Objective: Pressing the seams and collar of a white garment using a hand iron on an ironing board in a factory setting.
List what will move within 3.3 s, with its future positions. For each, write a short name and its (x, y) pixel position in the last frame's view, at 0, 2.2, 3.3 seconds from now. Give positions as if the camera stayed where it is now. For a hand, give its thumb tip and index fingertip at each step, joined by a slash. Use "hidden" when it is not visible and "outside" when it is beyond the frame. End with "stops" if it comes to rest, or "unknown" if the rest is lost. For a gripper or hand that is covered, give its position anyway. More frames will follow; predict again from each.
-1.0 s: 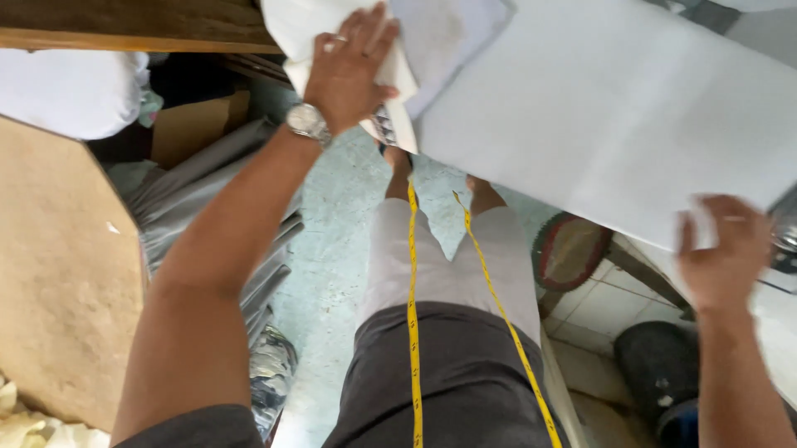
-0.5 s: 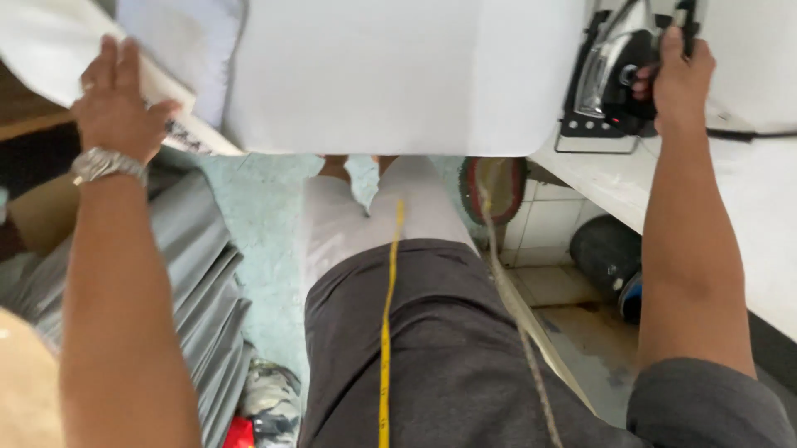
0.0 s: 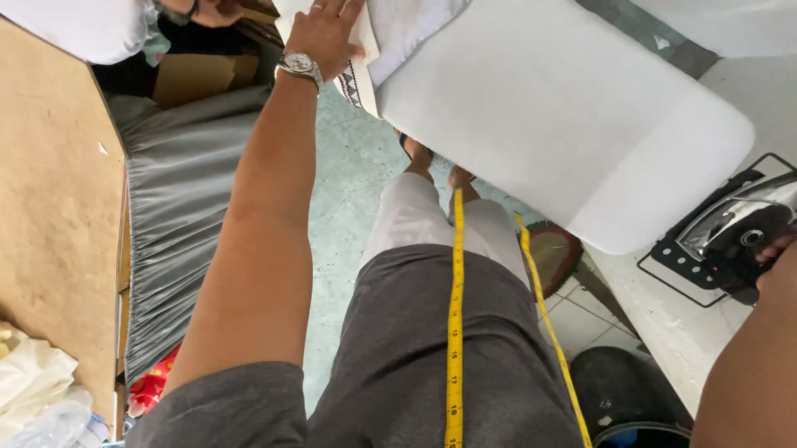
white garment with patterned trim: (349, 56) (338, 86) (330, 88)
black and chrome steam iron: (747, 230) (390, 59) (316, 64)
left hand: (361, 51)/outside (361, 77)/(347, 21) (323, 81)/(310, 59)
right hand: outside/(780, 231) (393, 3)/(431, 28) (334, 20)/(358, 36)

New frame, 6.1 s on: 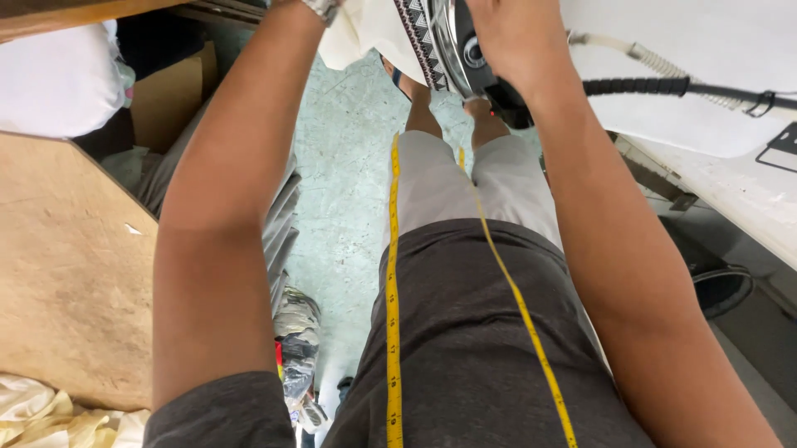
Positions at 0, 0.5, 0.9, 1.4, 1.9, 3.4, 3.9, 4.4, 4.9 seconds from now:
white garment with patterned trim: hidden (409, 45) outside outside (381, 56) (500, 359) (518, 397) (456, 338) (422, 305)
black and chrome steam iron: (476, 50) (557, 127) outside outside stops
right hand: outside/(497, 16) (563, 111)/(574, 113) outside unknown

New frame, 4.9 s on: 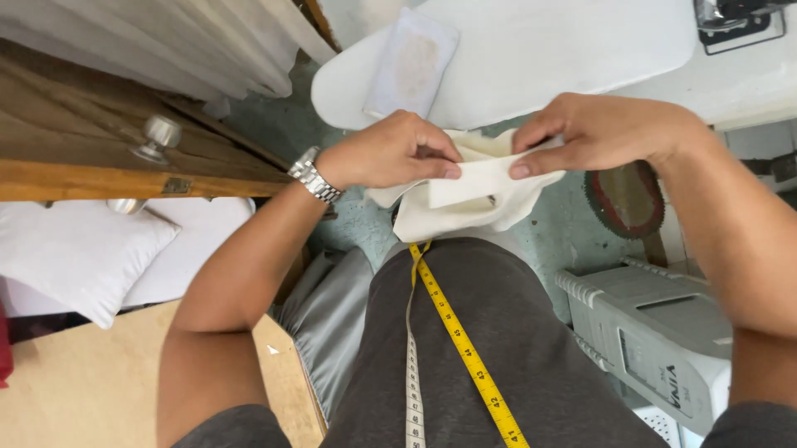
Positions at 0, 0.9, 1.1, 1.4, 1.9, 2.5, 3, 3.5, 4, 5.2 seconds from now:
white garment with patterned trim: (467, 189) (521, 177) (515, 170) (465, 151) (423, 146) (378, 145) (359, 88) (369, 69) (366, 73) (365, 76)
left hand: (461, 180)/(464, 177) (505, 158)/(511, 159) (513, 139)/(513, 144) (461, 120)/(460, 123) (417, 128)/(417, 126) (329, 113)/(330, 112) (388, 64)/(394, 62) (415, 74)/(406, 66) (410, 70)/(403, 66) (416, 98)/(407, 76)
right hand: (513, 178)/(515, 191) (538, 160)/(525, 166) (529, 154)/(521, 159) (488, 133)/(483, 141) (450, 148)/(437, 147) (425, 149)/(419, 152) (427, 146)/(440, 164) (438, 114)/(436, 107) (423, 81)/(426, 66) (421, 100)/(418, 69)

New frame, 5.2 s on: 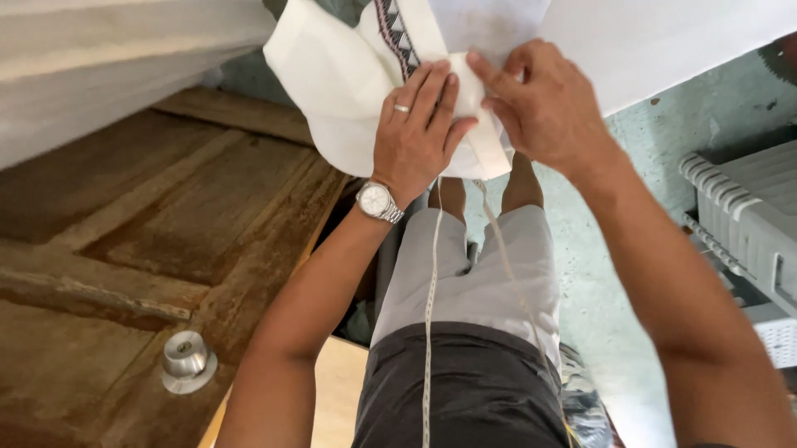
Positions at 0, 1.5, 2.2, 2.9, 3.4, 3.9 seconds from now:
white garment with patterned trim: (386, 100) (384, 98) (383, 97) (378, 110) (378, 134) (376, 138)
black and chrome steam iron: hidden hidden hidden hidden (614, 163) (507, 172)
left hand: (479, 117)/(455, 76) (469, 109)/(456, 69) (465, 128)/(462, 81) (458, 130)/(460, 89) (461, 139)/(445, 99) (458, 130)/(448, 95)
right hand: (486, 99)/(474, 57) (467, 97)/(468, 47) outside unknown

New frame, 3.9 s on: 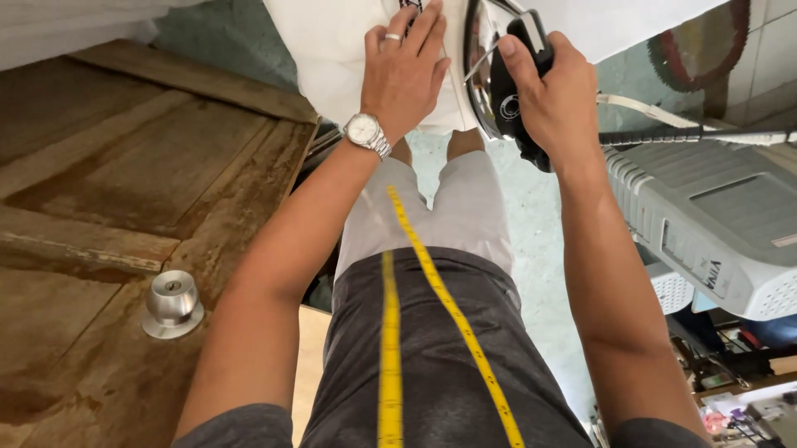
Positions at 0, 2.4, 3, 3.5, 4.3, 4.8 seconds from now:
white garment with patterned trim: (367, 62) (382, 73) (387, 59) (391, 56) (369, 50) (363, 66)
black and chrome steam iron: (508, 81) (480, 68) (482, 68) (484, 68) (602, 132) hidden
left hand: (448, 57)/(443, 18) (396, 40)/(399, 7) (395, 29)/(396, 12) (380, 26)/(388, 1) (449, 61)/(453, 39) (414, 75)/(424, 66)
right hand: (502, 40)/(546, 80) (504, 5)/(522, 26) unknown

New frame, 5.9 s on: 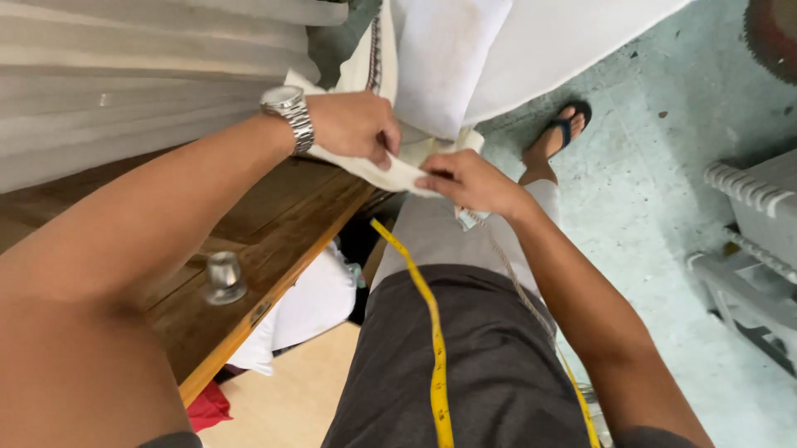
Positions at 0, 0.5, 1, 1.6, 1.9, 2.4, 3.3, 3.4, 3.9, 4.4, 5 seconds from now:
white garment with patterned trim: (380, 143) (515, 316) outside outside outside outside outside outside outside outside (752, 438)
left hand: (392, 167)/(394, 159) (603, 278)/(617, 263) outside outside outside outside outside outside outside outside outside/(710, 423)
right hand: (419, 183)/(431, 189) (562, 318)/(549, 315) outside/(764, 443) outside outside outside outside outside outside outside outside/(751, 445)

